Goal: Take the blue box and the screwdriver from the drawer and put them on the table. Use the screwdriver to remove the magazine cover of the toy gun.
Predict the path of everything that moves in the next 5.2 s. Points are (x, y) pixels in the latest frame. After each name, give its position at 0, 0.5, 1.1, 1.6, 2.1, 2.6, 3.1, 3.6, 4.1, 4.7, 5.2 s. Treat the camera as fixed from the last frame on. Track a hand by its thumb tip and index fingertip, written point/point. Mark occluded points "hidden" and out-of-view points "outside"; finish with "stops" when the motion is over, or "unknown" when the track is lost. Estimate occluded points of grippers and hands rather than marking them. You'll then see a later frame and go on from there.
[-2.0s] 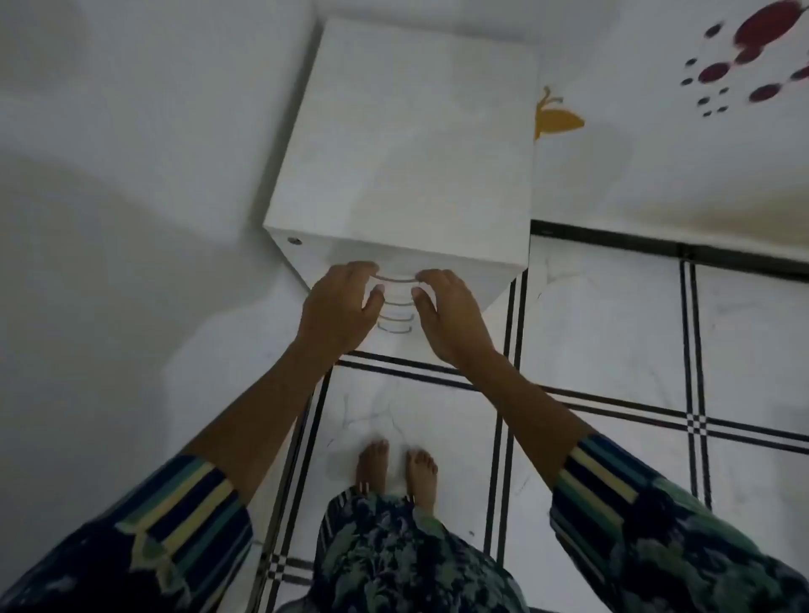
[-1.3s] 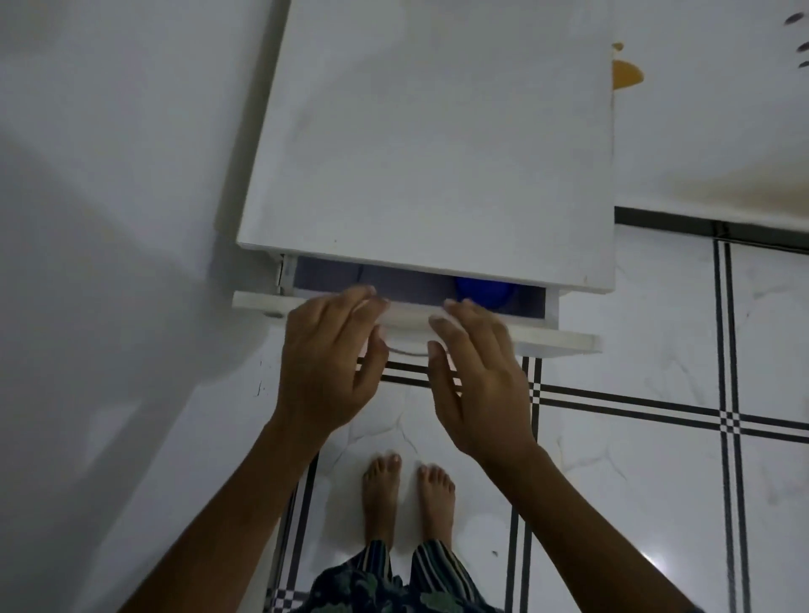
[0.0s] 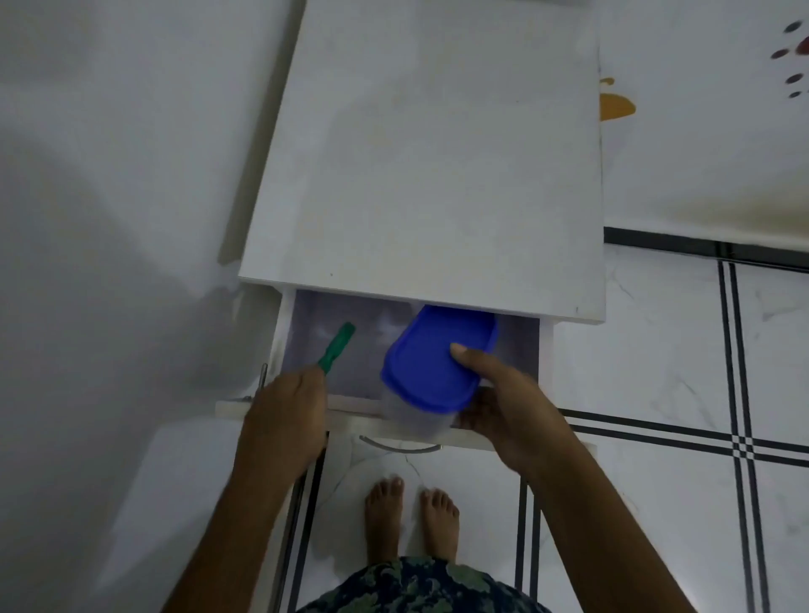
white cabinet drawer: (379, 379) (370, 355) (394, 306) (441, 298) (441, 298) hidden hidden hidden hidden hidden hidden
oval box with blue lid: (437, 361) (450, 362) (487, 316) outside hidden hidden hidden outside outside outside outside
green-handled screwdriver: (334, 350) (317, 350) (354, 280) outside hidden hidden hidden outside outside outside outside
left hand: (308, 381)/(313, 400) (314, 388)/(350, 396) (361, 315)/(380, 316) (722, 270)/(779, 341) unknown
right hand: (453, 353)/(448, 362) (471, 372)/(458, 342) (514, 321)/(499, 303) outside unknown

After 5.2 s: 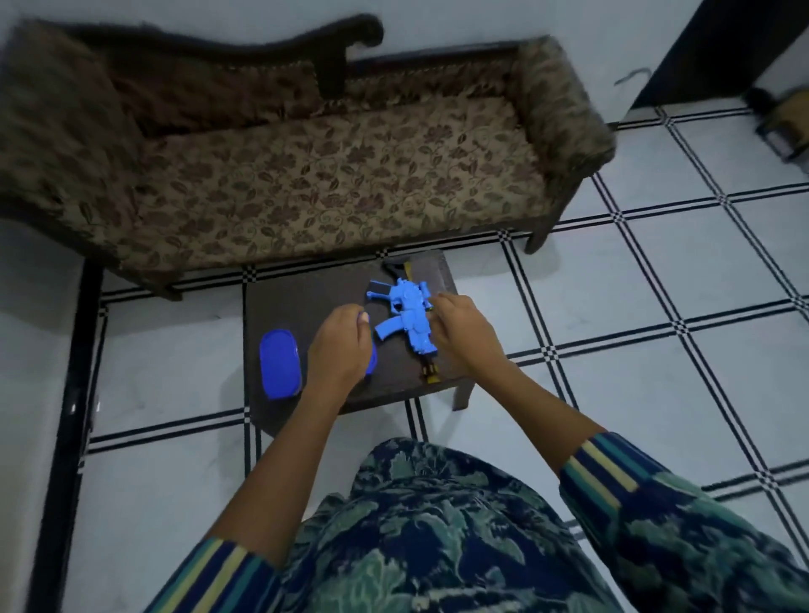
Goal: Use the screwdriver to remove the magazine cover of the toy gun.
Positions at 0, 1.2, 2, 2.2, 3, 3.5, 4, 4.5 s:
left hand: (359, 314)/(359, 314) (492, 137)/(483, 151) (414, 171)/(405, 190) (415, 204)/(408, 224) (362, 247)/(366, 264) (383, 243)/(388, 259) (374, 308)/(378, 319) (368, 282)/(374, 294)
right hand: (434, 313)/(434, 300) (536, 131)/(527, 135) (409, 152)/(390, 164) (406, 179)/(388, 194) (356, 242)/(355, 243) (360, 252)/(359, 266) (364, 320)/(364, 334) (361, 290)/(363, 302)

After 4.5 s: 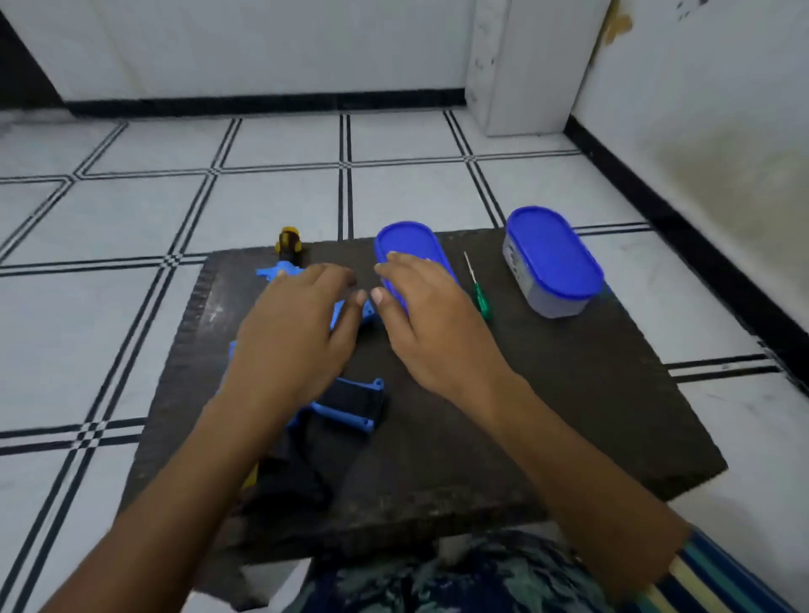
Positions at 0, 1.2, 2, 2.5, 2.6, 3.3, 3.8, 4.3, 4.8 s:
green-handled screwdriver: (478, 289) (474, 289) (401, 322) (349, 346) (353, 341) (344, 348) (349, 355) (346, 357) (336, 361)
left hand: (362, 296)/(353, 288) (399, 353)/(396, 342) (320, 375)/(328, 375) (312, 377)/(322, 373) (311, 378)/(322, 375) (309, 392)/(321, 377) (315, 412)/(314, 367) stops
right hand: (384, 292)/(383, 271) (480, 313)/(475, 308) (385, 317)/(401, 295) (337, 345)/(342, 309) (340, 343)/(343, 307) (327, 352)/(324, 313) (320, 344)/(335, 322) (316, 343)/(327, 317) (313, 342)/(303, 316)

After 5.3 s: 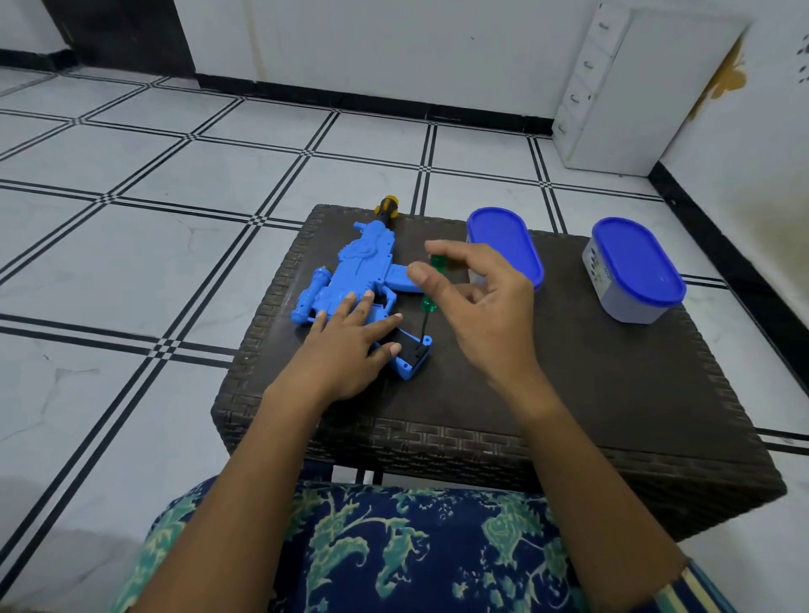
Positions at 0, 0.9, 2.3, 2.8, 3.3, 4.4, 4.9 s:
green-handled screwdriver: (430, 301) (423, 304) (444, 304) (432, 333) (430, 298) (424, 302) (425, 302)
right hand: (421, 265)/(428, 246) (412, 269)/(420, 250) (414, 271)/(423, 270) (446, 257)/(455, 262) (428, 267)/(440, 253) (418, 266)/(425, 251) (416, 268)/(424, 253)

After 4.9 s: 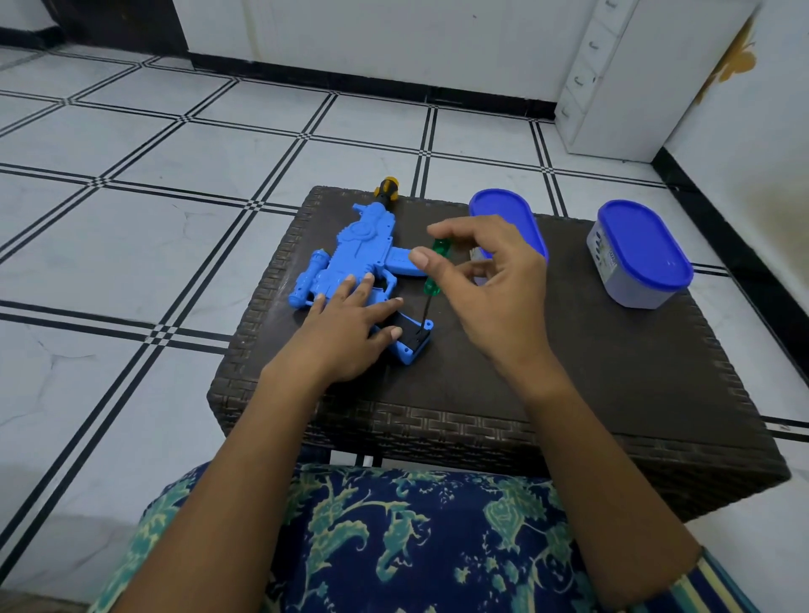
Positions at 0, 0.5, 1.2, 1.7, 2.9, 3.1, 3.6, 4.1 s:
green-handled screwdriver: (432, 282) (430, 277) (440, 275) (512, 242) (625, 310) (611, 320) (622, 357) (622, 357)
left hand: (398, 326)/(401, 294) (398, 325)/(401, 293) (397, 326)/(401, 294) (402, 311)/(406, 293) (496, 339)/(493, 306) (485, 330)/(482, 302) (431, 340)/(399, 320) (420, 314)/(391, 326)
right hand: (421, 248)/(430, 232) (423, 252)/(429, 226) (445, 246)/(440, 221) (532, 214)/(541, 189) (605, 296)/(619, 289) (571, 322)/(583, 308) (482, 332)/(480, 308) (436, 332)/(401, 303)

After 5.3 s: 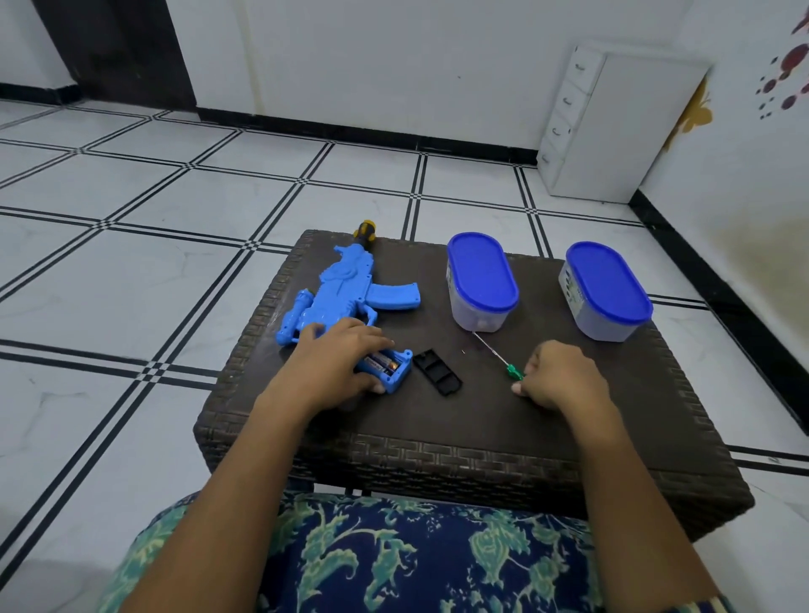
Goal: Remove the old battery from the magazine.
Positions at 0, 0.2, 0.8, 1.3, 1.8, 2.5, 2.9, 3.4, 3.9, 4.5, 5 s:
green-handled screwdriver: (509, 367) (501, 333) (415, 320) (398, 320) (429, 316) (390, 314) (433, 322) (451, 326) (505, 310) (527, 350) (505, 353)
black and copper battery: (384, 363) (384, 363) (384, 363) (384, 363) (384, 363) (384, 363) (384, 363) (393, 360) (386, 314) (505, 347) (488, 348)
left hand: (384, 383)/(397, 337) (393, 376)/(400, 330) (404, 375)/(398, 323) (403, 372)/(401, 325) (402, 369)/(399, 322) (404, 369)/(402, 323) (402, 368)/(397, 322) (403, 363)/(399, 323) (397, 311)/(394, 315) (432, 311)/(431, 309) (413, 354)/(377, 354)
right hand: (510, 391)/(529, 378) (500, 349)/(515, 344) (423, 295)/(429, 317) (394, 315)/(411, 340) (433, 299)/(438, 328) (390, 303)/(404, 322) (448, 292)/(444, 320) (463, 303)/(451, 320) (521, 284)/(507, 296) (491, 355)/(507, 358) (478, 355)/(497, 347)

